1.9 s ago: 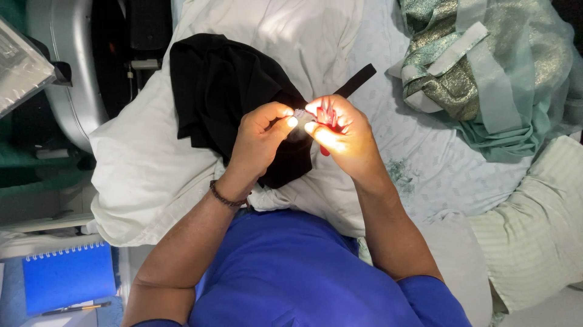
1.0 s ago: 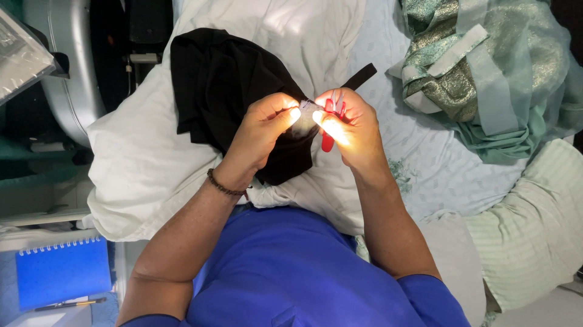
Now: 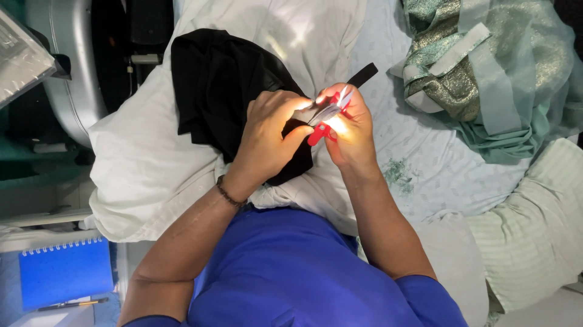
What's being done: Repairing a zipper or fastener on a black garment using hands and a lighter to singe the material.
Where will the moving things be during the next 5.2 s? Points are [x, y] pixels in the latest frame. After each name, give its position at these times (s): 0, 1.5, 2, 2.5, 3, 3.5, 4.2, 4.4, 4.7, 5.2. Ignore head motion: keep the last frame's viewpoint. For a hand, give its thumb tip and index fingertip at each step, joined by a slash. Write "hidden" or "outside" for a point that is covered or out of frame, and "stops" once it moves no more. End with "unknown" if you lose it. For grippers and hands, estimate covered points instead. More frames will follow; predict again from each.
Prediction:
black garment with zipper: [232, 91] [236, 92] [235, 93] [234, 94] [251, 109] [240, 94] [233, 92] stops
red thread snips: [328, 119] [334, 115] [336, 121] [338, 119] [351, 111] [358, 112] [328, 113] [325, 109] [323, 115] [328, 114]
left hand: [312, 129]/[311, 106] [317, 130]/[316, 94] [303, 109]/[307, 117] [297, 107]/[303, 114] [278, 79]/[287, 65] [295, 105]/[298, 106] [289, 99]/[293, 102] [290, 103]/[293, 105] [289, 102]/[293, 104] [296, 109]/[300, 114]
right hand: [320, 114]/[329, 96] [313, 114]/[314, 113] [316, 119]/[320, 125] [322, 116]/[323, 118] [349, 93]/[354, 98] [350, 99]/[358, 99] [318, 116]/[311, 106] [316, 111]/[312, 102] [312, 114]/[307, 109] [327, 116]/[320, 113]

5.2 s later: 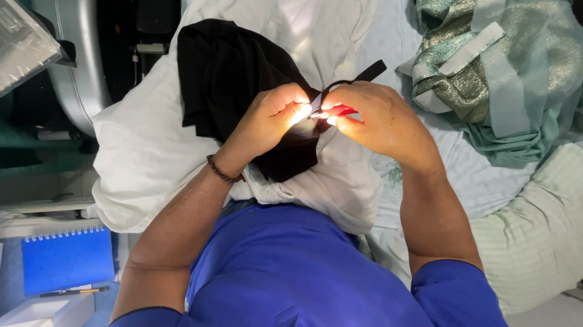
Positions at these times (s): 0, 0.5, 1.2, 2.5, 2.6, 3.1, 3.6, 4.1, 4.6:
red thread snips: [336, 113] [334, 112] [335, 115] [342, 104] [341, 106] [343, 138] [350, 126] [334, 117] [332, 116]
left hand: [304, 107]/[307, 111] [305, 106]/[306, 115] [308, 105]/[305, 115] [310, 112]/[313, 100] [302, 104]/[304, 101] [304, 106]/[309, 106] [306, 114]/[310, 116] [306, 107]/[308, 103] [307, 106]/[309, 108]
right hand: [335, 115]/[328, 111] [329, 120]/[322, 112] [330, 123]/[328, 118] [326, 113]/[329, 91] [324, 113]/[325, 94] [329, 143]/[333, 131] [345, 131]/[342, 113] [330, 120]/[324, 115] [328, 119]/[324, 113]

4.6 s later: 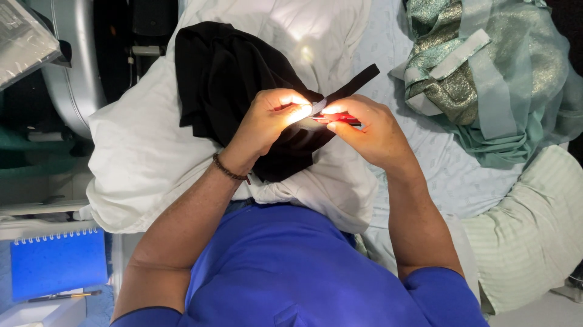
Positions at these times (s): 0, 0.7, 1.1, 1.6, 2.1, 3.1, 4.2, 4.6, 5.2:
black garment with zipper: [239, 89] [241, 89] [240, 87] [240, 84] [249, 90] [251, 89] [241, 91] [241, 88] [239, 86]
red thread snips: [335, 118] [336, 119] [334, 119] [336, 121] [380, 117] [546, 53] [329, 108] [328, 111] [332, 112]
left hand: [310, 108]/[312, 110] [310, 111]/[313, 113] [309, 110]/[313, 114] [307, 109]/[312, 111] [303, 102]/[307, 103] [298, 100]/[300, 106] [297, 103]/[300, 100] [299, 101]/[299, 98] [300, 100]/[297, 94]
right hand: [331, 121]/[328, 115] [331, 123]/[326, 114] [330, 122]/[325, 114] [326, 126]/[322, 116] [365, 122]/[377, 91] [559, 37]/[553, 53] [313, 112]/[324, 116] [310, 114]/[317, 117] [315, 114]/[316, 101]

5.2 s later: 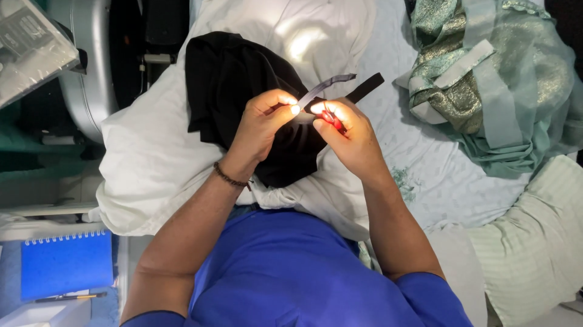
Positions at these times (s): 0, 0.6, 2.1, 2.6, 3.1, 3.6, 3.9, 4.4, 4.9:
left hand: [301, 108]/[298, 102] [303, 107]/[304, 104] [305, 111]/[307, 113] [304, 109]/[305, 107] [301, 106]/[303, 102] [301, 105]/[304, 103] [300, 107]/[303, 107] stops
right hand: [316, 121]/[317, 109] [326, 121]/[320, 112] [322, 121]/[322, 120] [323, 122]/[326, 105] [316, 126]/[321, 116] [321, 122]/[324, 117] [324, 121]/[322, 111] [327, 119]/[324, 119] [324, 122]/[322, 119]

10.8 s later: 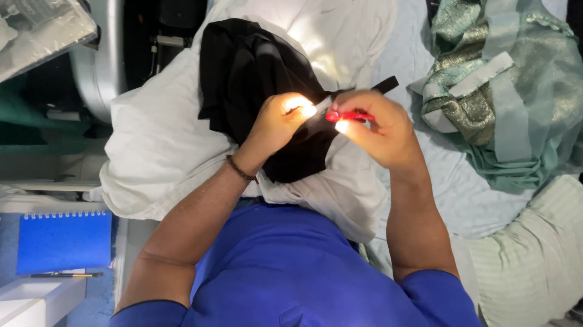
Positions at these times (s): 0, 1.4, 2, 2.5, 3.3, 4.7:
red thread snips: [348, 116] [341, 112] [334, 113] [335, 116] stops
left hand: [308, 107]/[311, 114] [305, 96]/[309, 97] [309, 99]/[316, 102] [309, 99]/[318, 101] [305, 105]/[313, 106] [310, 112]/[308, 105]
right hand: [337, 125]/[340, 110] [330, 118]/[328, 110] [334, 115]/[326, 110] [333, 115]/[323, 114] [326, 123]/[323, 117] [321, 125]/[325, 100]

